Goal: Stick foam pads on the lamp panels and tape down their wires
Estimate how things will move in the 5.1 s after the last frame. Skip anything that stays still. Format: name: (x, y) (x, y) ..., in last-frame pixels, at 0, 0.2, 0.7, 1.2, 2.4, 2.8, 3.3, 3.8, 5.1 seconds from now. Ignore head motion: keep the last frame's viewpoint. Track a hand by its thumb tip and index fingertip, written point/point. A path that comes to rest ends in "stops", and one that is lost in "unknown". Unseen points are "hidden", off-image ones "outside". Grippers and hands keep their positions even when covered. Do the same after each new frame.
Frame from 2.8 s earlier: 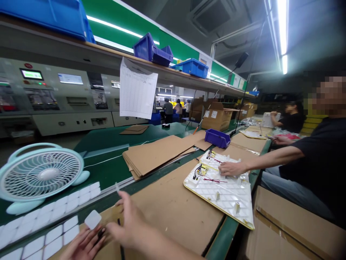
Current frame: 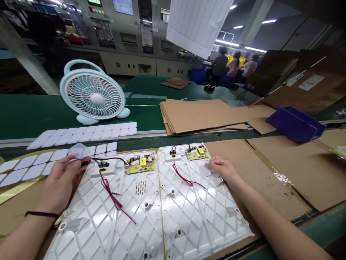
white lamp panel with wires: (114, 211) (114, 211) (113, 211) (113, 211) (116, 218) (122, 220) (113, 237) stops
white square foam pad: (79, 151) (80, 151) (81, 152) (81, 152) (77, 151) (77, 158) (127, 181) (141, 192) (142, 191)
left hand: (82, 163)/(77, 156) (84, 163)/(78, 156) (83, 163)/(79, 156) (85, 163)/(80, 156) (79, 162)/(74, 156) (50, 168)/(65, 166) (94, 195)/(117, 184) (139, 245)/(143, 216) (146, 246)/(144, 215)
right hand: (206, 164)/(212, 171) (205, 164)/(212, 170) (205, 164)/(212, 170) (204, 165)/(210, 170) (210, 174)/(212, 165) (201, 169)/(209, 164) (124, 179)/(134, 182) (136, 185)/(143, 188) (137, 186)/(143, 188)

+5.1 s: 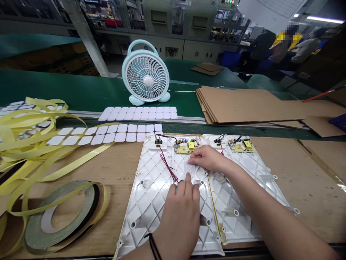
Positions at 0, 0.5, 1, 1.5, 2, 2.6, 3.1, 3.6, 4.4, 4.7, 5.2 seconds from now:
roll of black tape with yellow backing: (63, 216) (63, 216) (63, 216) (63, 216) (68, 210) (29, 239) (36, 230) (31, 236) (38, 229) (44, 228) (52, 223)
short strip of black tape: hidden hidden hidden hidden hidden hidden hidden hidden hidden outside (68, 239)
left hand: (203, 210)/(196, 186) (198, 204)/(196, 190) (196, 196)/(193, 181) (193, 206)/(189, 189) (65, 248)/(72, 228) (44, 253)/(67, 238) (59, 243)/(74, 226) (52, 244)/(62, 238) outside/(67, 221) (19, 241)/(54, 202) (46, 246)/(59, 245)
right hand: (188, 162)/(192, 165) (189, 167)/(192, 165) (193, 160)/(192, 161) (190, 164)/(193, 164) (132, 202)/(135, 198) (61, 243)/(48, 241) (64, 253)/(40, 247) (62, 256)/(37, 252) (64, 255)/(45, 238) outside (60, 254)/(77, 238)

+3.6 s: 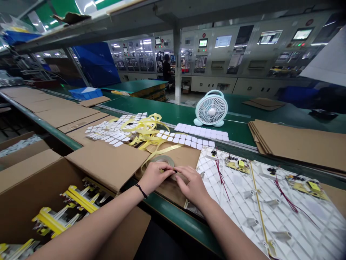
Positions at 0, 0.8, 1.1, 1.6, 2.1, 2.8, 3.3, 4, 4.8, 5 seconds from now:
short strip of black tape: hidden hidden (172, 178) (180, 172) (210, 165) (250, 155) (253, 150) (281, 156) (241, 164) (222, 170)
red and black wire pair: (222, 178) (222, 178) (222, 178) (222, 178) (222, 178) (224, 178) (233, 165) (223, 161) (221, 169) (220, 169)
left hand: (175, 171)/(176, 172) (167, 172)/(176, 166) (163, 165)/(170, 158) (171, 171)/(173, 175) (171, 168)/(171, 172) (224, 165)/(223, 169) (232, 163)/(232, 164) (225, 161)/(225, 161) (218, 167)/(220, 169) (217, 166)/(219, 168)
right hand: (179, 177)/(173, 170) (177, 179)/(173, 167) (174, 186)/(177, 186) (180, 175)/(186, 173) (170, 202)/(168, 203) (261, 170)/(255, 155) (245, 167)/(254, 152) (273, 170)/(281, 157) (238, 166)/(243, 165) (224, 173)/(228, 166)

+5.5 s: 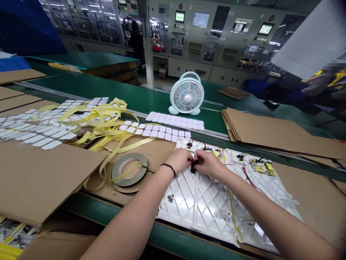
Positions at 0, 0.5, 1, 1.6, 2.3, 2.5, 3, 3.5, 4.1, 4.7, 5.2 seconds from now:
red and black wire pair: (195, 162) hidden hidden hidden hidden hidden (202, 171) stops
left hand: (190, 162)/(193, 165) (190, 162)/(191, 165) (188, 166)/(196, 163) (194, 169)/(195, 165) (192, 166)/(195, 166) (192, 163)/(195, 165) (159, 155)/(163, 155) (128, 199)/(129, 196) (137, 185)/(138, 186) (132, 178)/(131, 185) (131, 180)/(130, 186)
right hand: (197, 166)/(197, 162) (198, 165)/(196, 161) (196, 164)/(196, 157) (202, 171)/(194, 158) (201, 176)/(195, 162) (198, 169)/(195, 165) (193, 169)/(197, 169) (146, 189)/(147, 189) (142, 189)/(138, 182) (134, 203)/(132, 205) (133, 201)/(127, 190)

